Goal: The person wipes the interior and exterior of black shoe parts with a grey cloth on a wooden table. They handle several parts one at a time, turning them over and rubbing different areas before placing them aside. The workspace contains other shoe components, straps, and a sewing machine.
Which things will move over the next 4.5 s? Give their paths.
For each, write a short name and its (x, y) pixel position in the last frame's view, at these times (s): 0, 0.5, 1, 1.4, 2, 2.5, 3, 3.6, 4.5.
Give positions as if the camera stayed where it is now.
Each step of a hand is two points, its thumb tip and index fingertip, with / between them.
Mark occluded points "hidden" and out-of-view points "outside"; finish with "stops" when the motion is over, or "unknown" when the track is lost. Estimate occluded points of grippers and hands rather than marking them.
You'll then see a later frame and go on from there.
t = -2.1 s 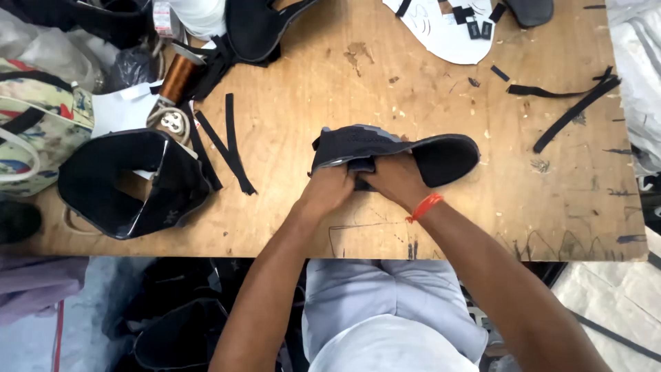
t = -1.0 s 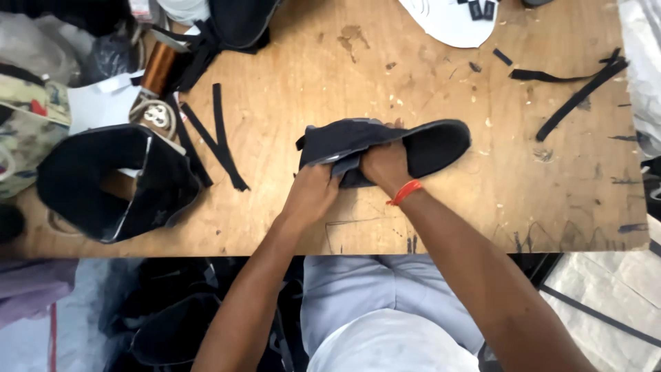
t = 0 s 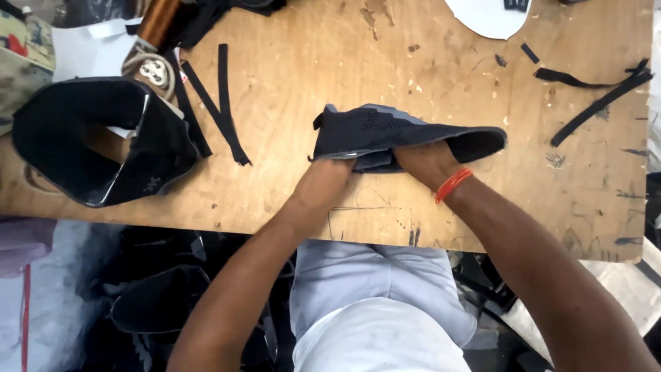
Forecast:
black shoe upper with grey trim: (398, 136) (399, 135) (404, 128) (399, 138) (405, 135) (403, 140) (398, 142) (404, 141) (405, 92)
left hand: (348, 173)/(353, 161) (353, 148)/(365, 123) (347, 151)/(359, 133) (357, 165)/(362, 135) (350, 175)/(360, 151) (382, 197)/(363, 159) (403, 212)/(383, 158) (396, 231)/(380, 178) (351, 189)/(361, 173)
right hand: (396, 141)/(392, 130) (389, 155)/(375, 140) (385, 137)/(383, 111) (390, 139)/(380, 118) (403, 146)/(389, 129) (402, 155)/(386, 132) (405, 197)/(383, 190) (378, 173)/(370, 159) (396, 146)/(402, 129)

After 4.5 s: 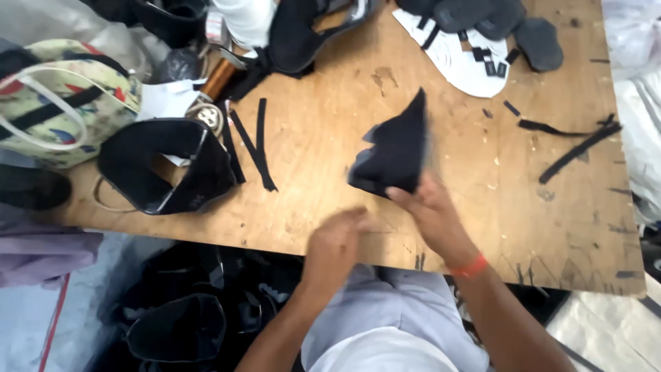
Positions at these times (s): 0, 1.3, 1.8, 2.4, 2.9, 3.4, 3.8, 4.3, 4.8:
black shoe upper with grey trim and logo: hidden outside outside (332, 122) (379, 192) (344, 177) (333, 186) (345, 199) (368, 194)
left hand: (355, 227)/(362, 214) (161, 52)/(159, 61) (132, 4)/(140, 28) (319, 160)/(308, 139) (392, 250)/(402, 273) (360, 194)/(363, 174) (347, 186)/(348, 170) (359, 193)/(355, 174) (399, 192)/(402, 176)
right hand: (391, 192)/(395, 179) (460, 239)/(453, 232) unknown

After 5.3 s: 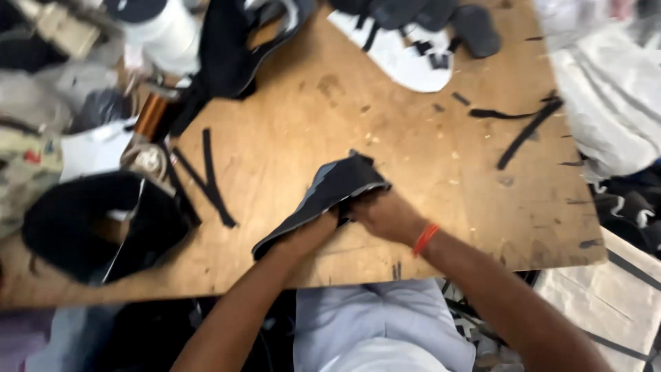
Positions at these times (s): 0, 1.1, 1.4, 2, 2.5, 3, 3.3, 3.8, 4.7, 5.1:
black shoe upper with grey trim and logo: (325, 198) (308, 206) (292, 204) (325, 204) (350, 201) (362, 182) (360, 180) (358, 179) (353, 193) (357, 199)
left hand: (339, 199)/(342, 185) (350, 242)/(347, 219) (340, 222)/(333, 194) (334, 234)/(319, 210) (331, 229)/(327, 207) (330, 200)/(330, 174) (332, 199)/(330, 177) (340, 204)/(335, 180) (348, 232)/(333, 205) (343, 239)/(336, 217)
right hand: (354, 219)/(354, 213) (337, 218)/(326, 197) (333, 175)/(319, 158) (341, 255)/(338, 256) (340, 213)/(333, 193) (342, 202)/(341, 178) (344, 188)/(343, 168) (349, 183)/(338, 171) (360, 201)/(344, 189) (356, 210)/(339, 190)

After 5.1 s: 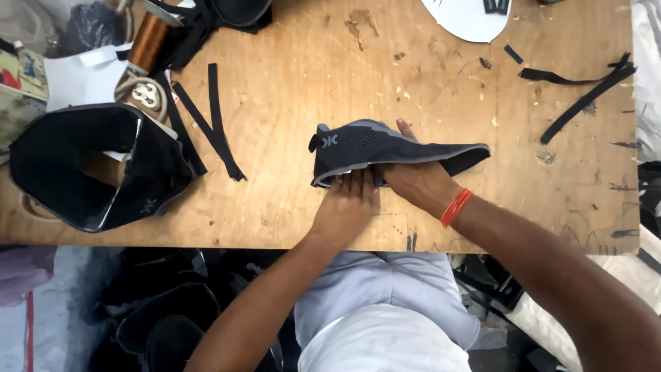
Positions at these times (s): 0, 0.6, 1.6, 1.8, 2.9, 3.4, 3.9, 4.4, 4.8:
black shoe upper with grey trim and logo: (390, 152) (391, 148) (408, 121) (402, 128) (333, 201) hidden hidden hidden hidden
left hand: (366, 193)/(363, 168) (400, 213)/(379, 166) (379, 226)/(380, 218) (369, 203)/(346, 155) (396, 291)/(386, 255) (182, 171)/(184, 153) (309, 85)/(315, 73) (334, 111)/(336, 103) (312, 85)/(312, 79)
right hand: (386, 164)/(370, 140) (391, 180)/(373, 171) (387, 158)/(383, 132) (424, 172)/(418, 133) (429, 151)/(408, 159) (385, 158)/(373, 158) (363, 137)/(357, 147) outside outside

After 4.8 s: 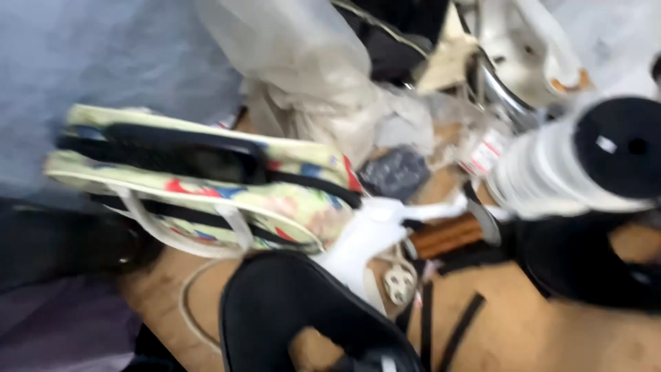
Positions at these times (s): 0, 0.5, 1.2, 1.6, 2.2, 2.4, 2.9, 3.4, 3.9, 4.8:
black shoe upper with grey lining: (577, 157) outside outside outside outside outside hidden hidden outside outside
left hand: (477, 323)/(477, 314) outside/(473, 371) outside outside outside outside outside outside unknown
right hand: (502, 52)/(499, 34) outside outside outside outside outside outside outside outside outside

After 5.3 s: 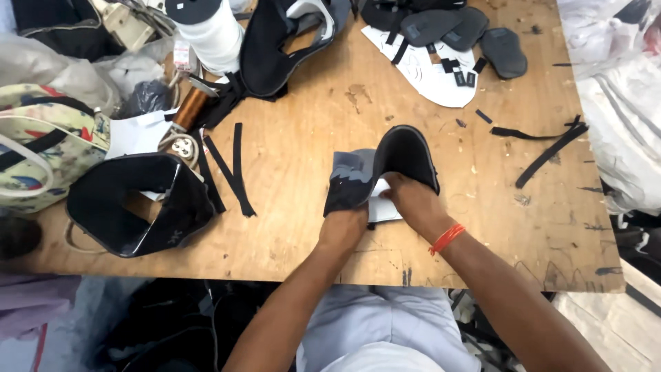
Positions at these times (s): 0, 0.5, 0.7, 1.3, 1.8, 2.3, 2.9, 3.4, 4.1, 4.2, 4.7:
black shoe upper with grey lining: (380, 176) (379, 180) (365, 171) (393, 166) (380, 196) (379, 188) (374, 159) (358, 182) (368, 176) (369, 171) (371, 192)
left hand: (359, 212)/(361, 203) (383, 212)/(378, 185) (383, 214)/(377, 188) (385, 215)/(377, 192) (381, 205)/(376, 183) (384, 215)/(381, 183) (364, 178)/(373, 166) (347, 223)/(353, 207) (361, 198)/(362, 185) (362, 189)/(361, 178) (361, 211)/(374, 189)
right hand: (385, 195)/(384, 178) (384, 191)/(381, 189) (358, 185)/(364, 181) (376, 172)/(377, 160) (380, 200)/(370, 193) (385, 201)/(374, 186) (389, 219)/(375, 204) (376, 205)/(363, 177) (378, 203)/(370, 178) (375, 201)/(369, 179) (380, 208)/(372, 184)

